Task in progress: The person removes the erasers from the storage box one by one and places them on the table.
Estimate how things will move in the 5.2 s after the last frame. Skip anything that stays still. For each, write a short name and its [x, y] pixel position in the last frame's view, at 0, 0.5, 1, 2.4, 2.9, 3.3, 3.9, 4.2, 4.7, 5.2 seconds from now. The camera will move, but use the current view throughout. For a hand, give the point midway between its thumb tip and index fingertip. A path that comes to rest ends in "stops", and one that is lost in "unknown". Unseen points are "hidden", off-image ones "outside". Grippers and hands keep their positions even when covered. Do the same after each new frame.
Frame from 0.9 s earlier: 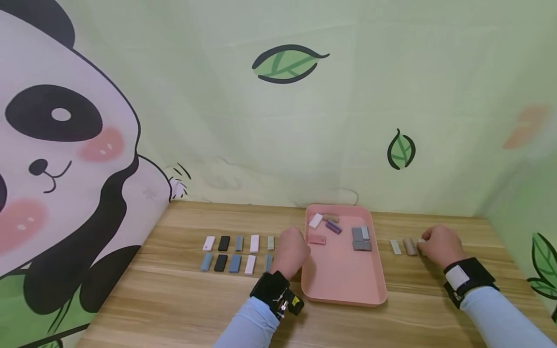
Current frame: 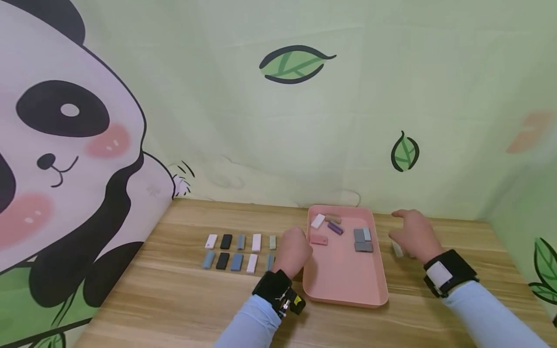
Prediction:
pink eraser: [319, 239] [319, 239] [316, 238] hidden [367, 236] [404, 226] hidden hidden hidden hidden
right hand: [380, 218] [321, 223] [309, 231] [320, 257] [353, 234] [389, 222] [423, 233] [423, 238] [423, 240] [423, 235]

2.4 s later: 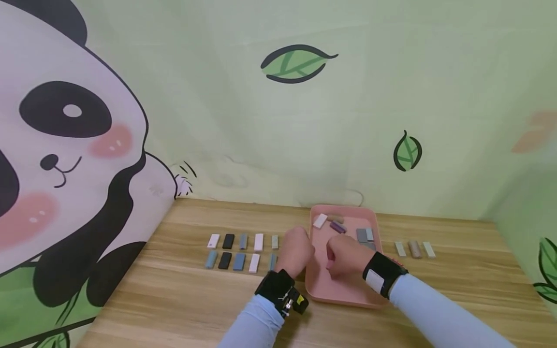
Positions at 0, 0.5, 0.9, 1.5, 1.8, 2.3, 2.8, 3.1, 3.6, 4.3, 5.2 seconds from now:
pink eraser: hidden [369, 236] [407, 225] hidden hidden hidden hidden hidden [444, 249] stops
right hand: [322, 257] [355, 234] [391, 222] [425, 233] [426, 238] [426, 239] [426, 235] [402, 219] [346, 232] [345, 249] [348, 249]

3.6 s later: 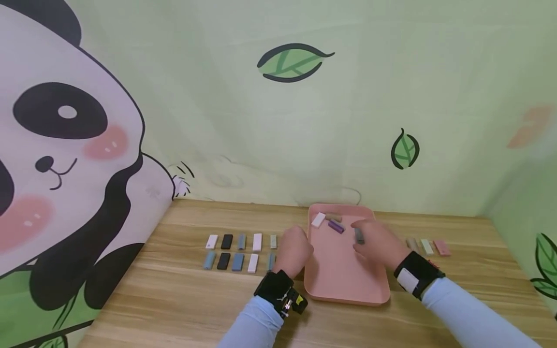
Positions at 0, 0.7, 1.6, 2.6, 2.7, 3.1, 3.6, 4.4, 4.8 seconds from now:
dark gray eraser: hidden hidden hidden [351, 265] [353, 262] [374, 239] [422, 223] [460, 238] [458, 241]
right hand: [344, 231] [344, 248] [347, 248] [338, 261] [338, 258] [358, 235] [403, 219] [442, 234] [441, 237]

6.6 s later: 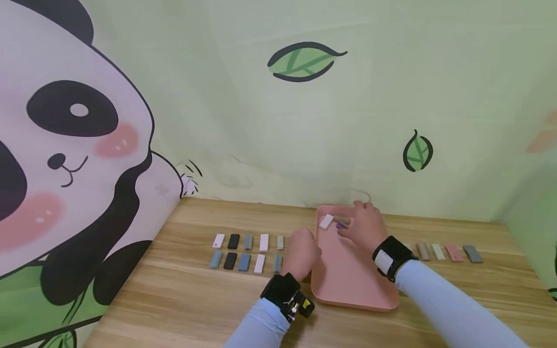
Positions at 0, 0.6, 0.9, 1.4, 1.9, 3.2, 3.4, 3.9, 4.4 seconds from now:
purple eraser: [341, 226] [341, 226] [340, 227] [336, 238] [344, 246] [488, 262] [489, 268] [485, 269] [486, 272]
right hand: [337, 215] [329, 221] [330, 225] [325, 228] [334, 242] [465, 260] [467, 268] [467, 267] [465, 259]

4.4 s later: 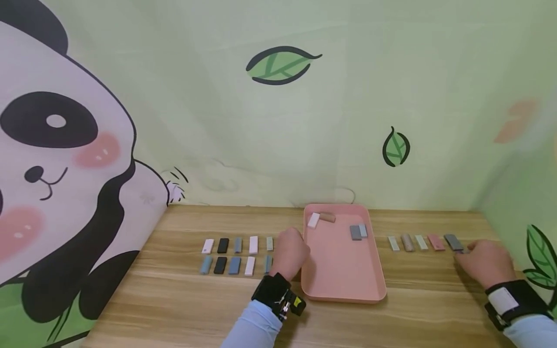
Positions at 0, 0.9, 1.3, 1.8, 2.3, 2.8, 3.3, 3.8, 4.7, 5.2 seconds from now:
tan eraser: [327, 217] [327, 217] [327, 217] hidden hidden hidden hidden [359, 218] [432, 244] [448, 251]
right hand: [444, 246] [346, 209] [320, 212] [317, 220] [317, 219] [316, 224] [323, 229] [342, 218] [411, 237] [427, 250]

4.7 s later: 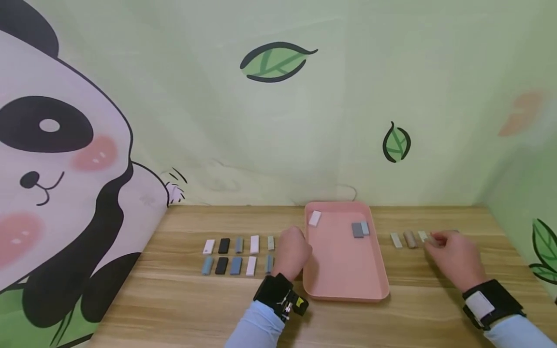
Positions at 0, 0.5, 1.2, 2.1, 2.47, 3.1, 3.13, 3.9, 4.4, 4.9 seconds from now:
tan eraser: [434, 241] [451, 248] hidden hidden [449, 259] stops
white eraser: [314, 218] [314, 218] [314, 218] [314, 218] [314, 218] [315, 224] [315, 225] [317, 231] [330, 238] [370, 226]
right hand: [413, 234] [429, 247] [426, 241] [344, 214] [323, 215] [306, 219] [305, 218] [311, 228] [322, 236] [355, 223]

